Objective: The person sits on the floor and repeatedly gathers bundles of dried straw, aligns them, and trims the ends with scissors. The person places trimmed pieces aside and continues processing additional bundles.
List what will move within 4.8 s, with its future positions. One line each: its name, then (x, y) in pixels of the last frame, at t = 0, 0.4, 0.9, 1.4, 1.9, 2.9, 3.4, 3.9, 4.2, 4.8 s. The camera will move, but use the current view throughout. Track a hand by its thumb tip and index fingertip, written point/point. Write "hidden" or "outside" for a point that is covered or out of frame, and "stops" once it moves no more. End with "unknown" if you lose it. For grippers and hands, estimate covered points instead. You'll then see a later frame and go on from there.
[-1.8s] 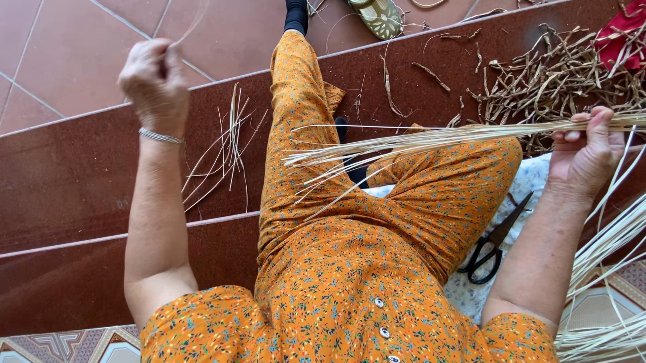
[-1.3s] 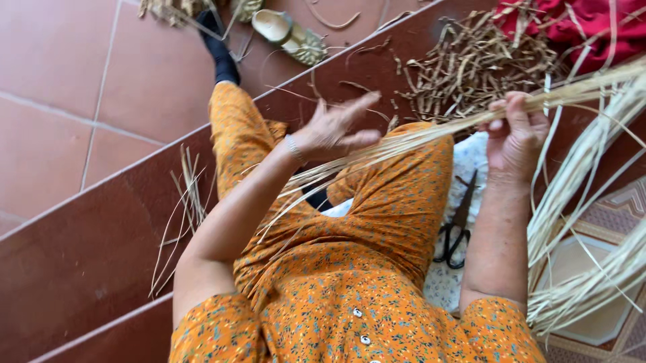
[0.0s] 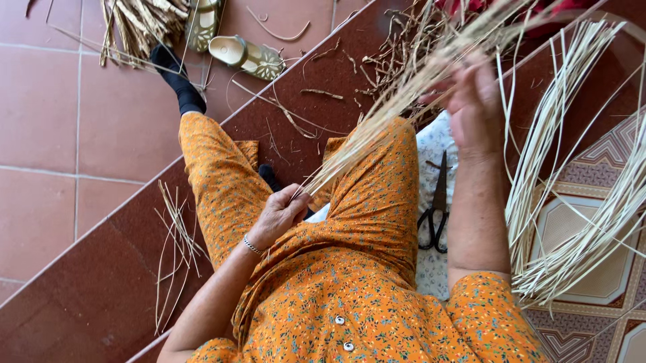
bundle of tan straw: (399, 101) (384, 100) (373, 101) (376, 97) (378, 102) (339, 1) outside outside outside outside
slim bundle of pale straw: (540, 146) (540, 146) (540, 146) (540, 146) (540, 146) (540, 146) (540, 146) (540, 146) (547, 153) (545, 173)
left hand: (307, 197)/(309, 205) (302, 192)/(305, 206) (300, 190)/(305, 205) (299, 193)/(302, 209) (300, 194)/(307, 211) (369, 87)/(375, 100) (337, 87)/(369, 105) (353, 110)/(358, 132) (357, 121)/(360, 141) (334, 119)/(340, 136)
right hand: (459, 75)/(460, 45) (396, 114)/(396, 112) (399, 117)/(398, 114) (396, 123)/(394, 117) (396, 126)/(394, 121) (399, 129)/(359, 115) (406, 144)/(393, 138) (588, 208)/(597, 203) (520, 182)/(546, 184) (608, 250)/(602, 248)

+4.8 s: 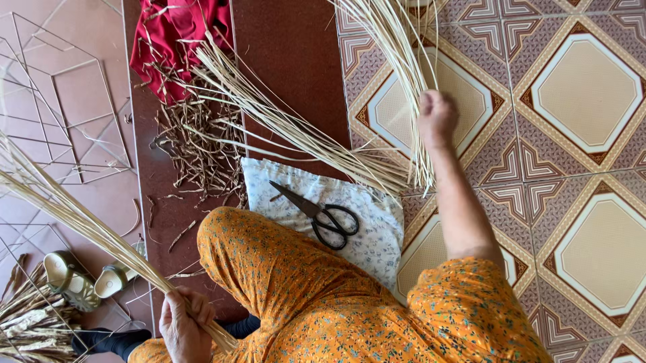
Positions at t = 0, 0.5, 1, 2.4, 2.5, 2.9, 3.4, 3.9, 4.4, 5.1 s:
bundle of tan straw: (71, 214) (60, 209) (121, 233) (142, 235) (153, 238) (173, 233) (196, 239) (190, 248) (181, 245) (175, 268)
single pale straw strand: (432, 71) (428, 47) (233, 145) hidden hidden hidden hidden hidden hidden hidden
left hand: (168, 294)/(188, 293) (169, 296)/(190, 294) (167, 268)/(184, 265) (208, 326)/(225, 325) (214, 331)/(231, 331) (229, 348)/(246, 350) (246, 362)/(259, 358) outside/(260, 360) outside/(252, 362) (238, 358)/(256, 360)
right hand: (424, 97)/(421, 100) (440, 84)/(442, 82) (238, 162)/(247, 160) (148, 230)/(139, 228) (150, 222)/(143, 227) (171, 188)/(161, 207) (185, 171)/(167, 170) (185, 173)/(169, 176) (178, 181)/(174, 190) (163, 276)/(164, 283)

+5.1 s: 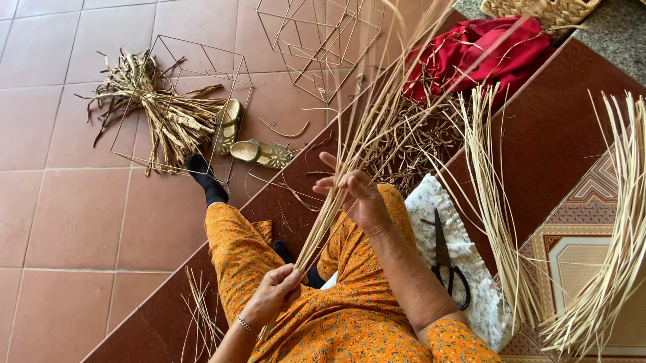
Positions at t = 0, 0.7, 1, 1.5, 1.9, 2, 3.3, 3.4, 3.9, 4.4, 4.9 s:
bundle of tan straw: (343, 176) (354, 185) (340, 197) (321, 211) (308, 229) (306, 231) (278, 239) (277, 238) (270, 237) (276, 235) (279, 236)
black-handled scissors: (443, 257) (443, 257) (443, 257) (443, 257) (443, 257) (443, 257) (443, 257) (443, 257) (449, 271) (380, 233) (383, 217)
left hand: (299, 269)/(305, 284) (252, 300)/(259, 305) (240, 315)/(245, 318) (229, 313)/(235, 311) (246, 298)/(236, 264) (272, 270)/(255, 237) (305, 215)/(310, 216) (303, 213)/(309, 214) (294, 205)/(301, 206) (301, 213)/(307, 210) (301, 218)/(309, 217)
right hand: (351, 178)/(342, 182) (397, 144)/(385, 148) (391, 143)/(378, 146) (363, 158)/(361, 147) (337, 182)/(334, 179) (336, 186)/(331, 183) (436, 249)/(441, 248) (437, 284)/(447, 275) (448, 289)/(457, 266) (402, 253)/(375, 222) (390, 232)/(378, 217)

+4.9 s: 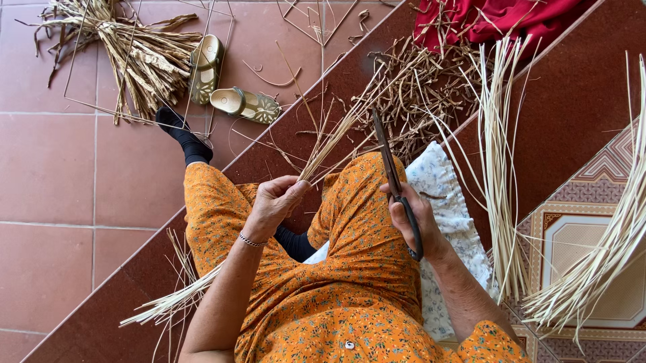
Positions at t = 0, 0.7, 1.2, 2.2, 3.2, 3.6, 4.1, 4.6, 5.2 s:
bundle of tan straw: (278, 204) (283, 214) (283, 216) (282, 218) (268, 225) (265, 231) (263, 232) (258, 237) (261, 242)
black-handled scissors: (395, 186) (408, 170) (408, 179) (409, 180) (409, 176) (409, 179) (415, 174) (442, 143) (424, 156)
left hand: (302, 186)/(310, 186) (310, 195)/(318, 202) (311, 198)/(319, 204) (313, 200)/(320, 205) (303, 199)/(312, 191) (307, 201)/(314, 200) (308, 198)/(314, 196) (309, 200)/(318, 198) (318, 215)/(325, 211)
right hand: (397, 204)/(383, 189) (414, 195)/(402, 160) (398, 195)/(402, 169) (400, 193)/(400, 167) (403, 183)/(406, 168) (396, 191)/(400, 167) (403, 177)/(407, 171) (430, 164)/(419, 151) (429, 179)/(413, 149)

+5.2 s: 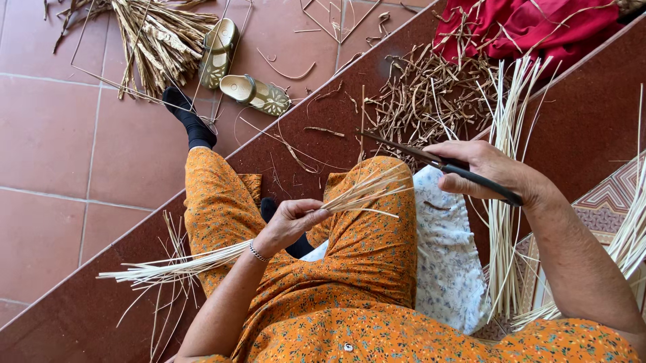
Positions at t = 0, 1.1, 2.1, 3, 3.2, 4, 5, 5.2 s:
bundle of tan straw: (264, 238) (261, 240) (258, 238) (258, 239) (258, 239) (259, 241) (247, 207) (253, 197)
black-handled scissors: (439, 163) (424, 172) (411, 176) (423, 177) (420, 173) (398, 178) (454, 225) (443, 223)
left hand: (324, 215)/(331, 211) (315, 218)/(321, 216) (315, 213)/(321, 212) (315, 220)/(321, 216) (315, 220)/(321, 216) (318, 227)/(324, 224) (279, 160)/(280, 154) (266, 153)/(274, 143)
right hand: (442, 187)/(426, 155) (422, 206)/(426, 164) (402, 187)/(411, 169) (422, 205)/(417, 164) (419, 204)/(417, 162) (396, 195)/(403, 174) (443, 237)/(450, 225) (434, 225)/(449, 213)

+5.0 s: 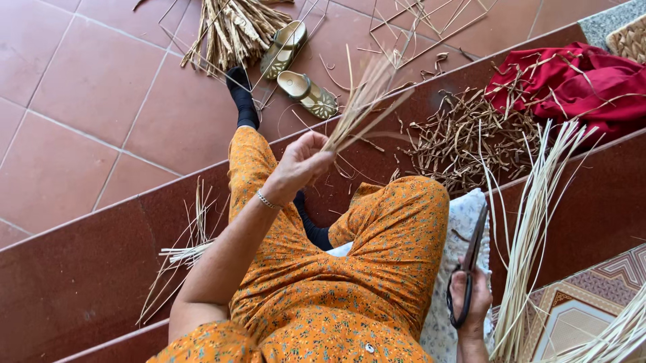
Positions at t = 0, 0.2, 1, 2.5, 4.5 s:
bundle of tan straw: (288, 187) (296, 179) (319, 172) (158, 119) (284, 100)
left hand: (332, 152)/(332, 147) (322, 142)/(331, 135) (346, 153)/(354, 132) (108, 32)/(120, 48) (187, 35)/(168, 21)
right hand: (452, 272)/(459, 263) (446, 258)/(462, 251) (405, 195)/(406, 186) (360, 167)/(361, 170) (346, 179)/(335, 184)

